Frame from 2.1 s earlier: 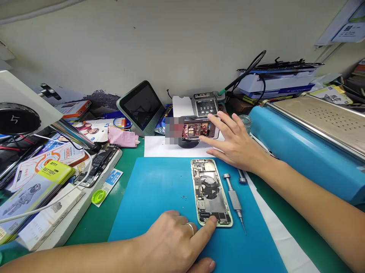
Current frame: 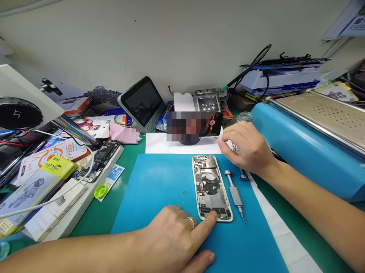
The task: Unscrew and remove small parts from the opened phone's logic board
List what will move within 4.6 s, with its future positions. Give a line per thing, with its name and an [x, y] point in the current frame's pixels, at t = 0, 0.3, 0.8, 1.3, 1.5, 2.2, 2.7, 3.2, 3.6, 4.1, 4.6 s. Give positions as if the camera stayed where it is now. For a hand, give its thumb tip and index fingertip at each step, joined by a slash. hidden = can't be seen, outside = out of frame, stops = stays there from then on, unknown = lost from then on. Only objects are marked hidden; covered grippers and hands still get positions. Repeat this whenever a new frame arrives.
gray precision screwdriver with silver cap: [236, 196] [236, 196] [236, 196] [236, 196] [236, 196] [236, 196] [236, 196] [236, 196] [234, 180] [248, 155] [221, 164]
left hand: [215, 257]/[217, 214] [214, 258]/[217, 216] [213, 256]/[216, 214] [217, 258]/[221, 222] [216, 256]/[220, 221] [211, 255]/[217, 215] stops
right hand: [220, 139]/[222, 144] [222, 168]/[224, 175] [225, 174]/[230, 178] [230, 182]/[225, 179] [230, 182]/[221, 178] [226, 174]/[218, 172] [226, 175]/[215, 161] [220, 181]/[213, 167] [232, 172]/[226, 158] [245, 160]/[249, 147] [237, 169]/[219, 168]

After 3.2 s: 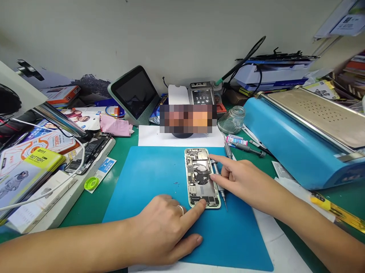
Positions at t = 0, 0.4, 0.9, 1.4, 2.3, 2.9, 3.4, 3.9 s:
gray precision screwdriver with silver cap: [220, 184] [224, 169] [237, 145] [213, 155] [213, 154] [211, 154] [229, 155] [227, 159]
gray precision screwdriver with dark cap: [228, 150] [228, 150] [228, 150] [228, 150] [230, 155] [216, 151] stops
right hand: [211, 172]/[205, 158] [222, 162]/[217, 149] [235, 150]/[239, 137] [228, 160]/[211, 159] [228, 152]/[222, 155] [215, 168]/[217, 168] [230, 161]/[232, 163] [227, 155]/[237, 158]

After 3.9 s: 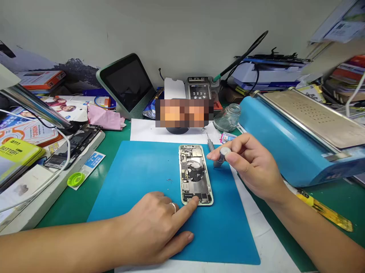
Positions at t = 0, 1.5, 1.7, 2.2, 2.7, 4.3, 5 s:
gray precision screwdriver with silver cap: [222, 156] [203, 189] [201, 190] [203, 194] [195, 188] [199, 186] [199, 186]
left hand: [192, 233]/[199, 201] [190, 232]/[193, 197] [190, 232]/[193, 196] [190, 230]/[193, 195] [189, 231]/[192, 196] [189, 230]/[193, 196] [191, 231]/[195, 199]
right hand: [223, 152]/[232, 155] [199, 189]/[193, 170] [199, 189]/[191, 172] [200, 191]/[182, 183] [199, 186]/[190, 174] [206, 191]/[195, 168] [204, 191]/[190, 175]

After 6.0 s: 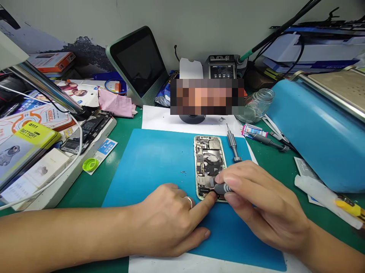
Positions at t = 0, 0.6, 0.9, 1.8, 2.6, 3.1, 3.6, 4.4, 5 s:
gray precision screwdriver with silver cap: [223, 188] [228, 188] [233, 192] [229, 189] [223, 189] [222, 185] [225, 186] [226, 190] [227, 186]
right hand: [230, 191]/[218, 181] [238, 204]/[222, 182] [280, 245]/[228, 178] [269, 219]/[226, 173] [225, 190]/[221, 184] [224, 187]/[218, 179] [231, 186]/[221, 179] [226, 189]/[220, 179] [227, 188]/[223, 172]

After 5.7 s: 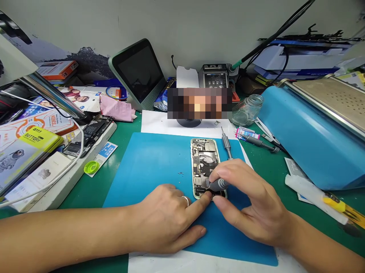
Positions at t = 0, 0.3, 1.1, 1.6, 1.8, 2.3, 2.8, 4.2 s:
gray precision screwdriver with silver cap: [219, 185] [219, 186] [218, 186] [218, 186] [218, 185] [220, 180] [215, 189] [240, 167]
right hand: [219, 191]/[212, 174] [221, 189]/[214, 176] [238, 190]/[215, 173] [236, 189]/[214, 173] [229, 189]/[216, 170] [220, 183]/[215, 163] [219, 192]/[209, 182] [230, 171]/[233, 147]

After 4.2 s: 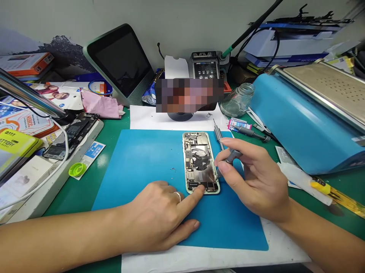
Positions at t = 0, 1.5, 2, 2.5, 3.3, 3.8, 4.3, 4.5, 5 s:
gray precision screwdriver with silver cap: [230, 158] [247, 178] [249, 167] [244, 168] [242, 177] [239, 176] [239, 173] [239, 164] [236, 175]
right hand: [222, 163]/[222, 138] [235, 177]/[268, 160] [236, 169]/[259, 148] [233, 168]/[246, 146] [230, 176]/[234, 163] [229, 176]/[231, 162] [228, 172]/[236, 152] [228, 168]/[239, 144] [229, 174]/[229, 160]

